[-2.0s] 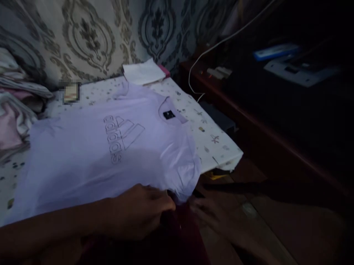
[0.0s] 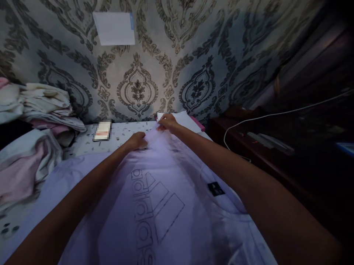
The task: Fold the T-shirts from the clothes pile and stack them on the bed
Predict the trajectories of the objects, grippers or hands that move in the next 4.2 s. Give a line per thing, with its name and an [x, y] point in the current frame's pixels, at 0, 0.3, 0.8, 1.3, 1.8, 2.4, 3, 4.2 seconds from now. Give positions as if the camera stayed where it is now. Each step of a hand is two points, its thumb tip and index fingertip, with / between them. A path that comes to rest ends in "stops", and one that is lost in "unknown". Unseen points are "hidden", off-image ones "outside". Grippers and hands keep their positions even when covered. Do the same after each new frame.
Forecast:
lavender Adidas T-shirt: [147, 202] [146, 209] [139, 214] [133, 217] [135, 212] [132, 230] [125, 262] [138, 256]
left hand: [145, 144]/[145, 142] [129, 148]/[129, 145] [82, 160]/[80, 160] [34, 182]/[49, 170] [10, 186]/[38, 171] [75, 223]/[82, 197] outside/[43, 236] [89, 253]/[102, 220]
right hand: [155, 123]/[158, 121] [157, 128]/[157, 122] [142, 163]/[138, 161] [97, 180]/[93, 179] [74, 164]/[69, 161] [63, 168]/[59, 163] unknown

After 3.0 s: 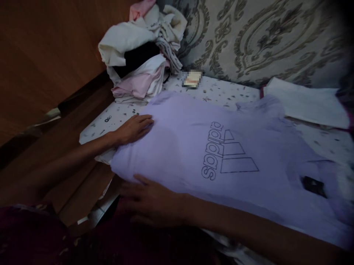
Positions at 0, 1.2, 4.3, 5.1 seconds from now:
lavender Adidas T-shirt: [218, 158] [219, 165] [207, 164] [207, 169]
left hand: [150, 129]/[155, 123] [191, 141]/[198, 133] [171, 101]/[167, 105] [154, 97]/[150, 102]
right hand: [127, 217]/[119, 206] [214, 152]/[211, 139] [349, 161]/[341, 161] [288, 150]/[291, 144]

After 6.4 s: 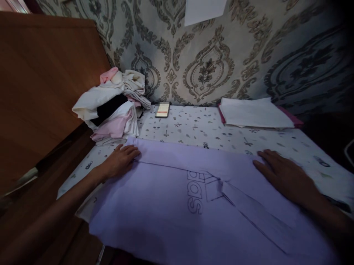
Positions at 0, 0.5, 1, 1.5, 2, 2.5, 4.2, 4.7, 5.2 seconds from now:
lavender Adidas T-shirt: [194, 200] [192, 199] [187, 205] [200, 199] [210, 200] [186, 204] hidden [188, 183] [208, 192]
left hand: [129, 162]/[140, 155] [127, 156]/[133, 155] [142, 153]/[140, 142] [243, 223]/[264, 215] [252, 198]/[256, 187] [155, 161]/[151, 145] unknown
right hand: [254, 161]/[255, 154] [254, 161]/[256, 154] [252, 161]/[253, 153] [319, 170]/[291, 160] [288, 174]/[277, 160] [256, 166]/[259, 154] unknown

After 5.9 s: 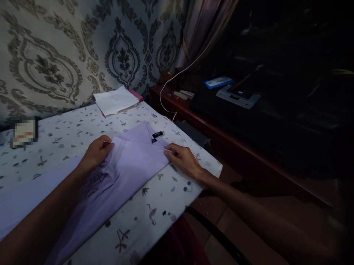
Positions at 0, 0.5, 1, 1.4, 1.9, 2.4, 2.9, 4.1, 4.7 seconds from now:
lavender Adidas T-shirt: [102, 180] [100, 179] [97, 184] [97, 184] [99, 183] [95, 184] [93, 184] [98, 183] [92, 184]
left hand: [114, 144]/[110, 146] [111, 152]/[107, 148] [109, 156]/[108, 150] [111, 153]/[111, 152] [107, 152]/[108, 152] [107, 150]/[108, 151] [95, 162]/[95, 156] outside outside
right hand: [165, 152]/[164, 153] [182, 140]/[176, 144] [174, 157]/[175, 160] [172, 155]/[172, 159] [171, 155]/[171, 157] [170, 151]/[169, 151] [116, 143]/[117, 139] [116, 144]/[119, 140] [90, 204]/[82, 205]

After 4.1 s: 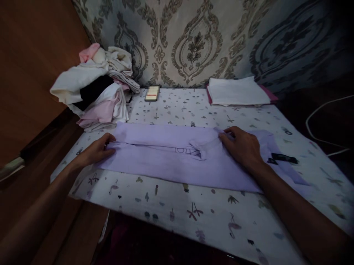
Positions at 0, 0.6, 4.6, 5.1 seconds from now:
left hand: [115, 150]/[114, 142] [115, 143]/[113, 139] [116, 126]/[116, 129] [115, 134]/[113, 134]
right hand: [219, 134]/[221, 133] [190, 168]/[182, 163] unknown

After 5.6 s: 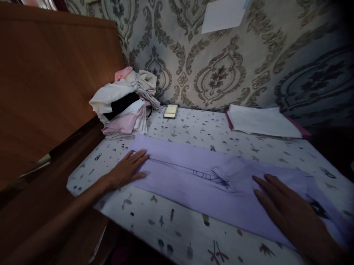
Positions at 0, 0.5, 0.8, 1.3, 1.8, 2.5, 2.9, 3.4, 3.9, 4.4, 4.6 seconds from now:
lavender Adidas T-shirt: [210, 180] [209, 181] [208, 181] [208, 182] [207, 181] [237, 190] [243, 189] [251, 195] [237, 191] [235, 191] [240, 192]
left hand: [145, 175]/[149, 156] [151, 150]/[151, 139] [145, 144]/[146, 137] [137, 146]/[130, 148] [141, 152]/[137, 151] [189, 157]/[189, 153] [201, 181]/[198, 172] [219, 195]/[213, 189] [201, 179]/[202, 161] [203, 173]/[202, 156] [193, 200]/[197, 178]

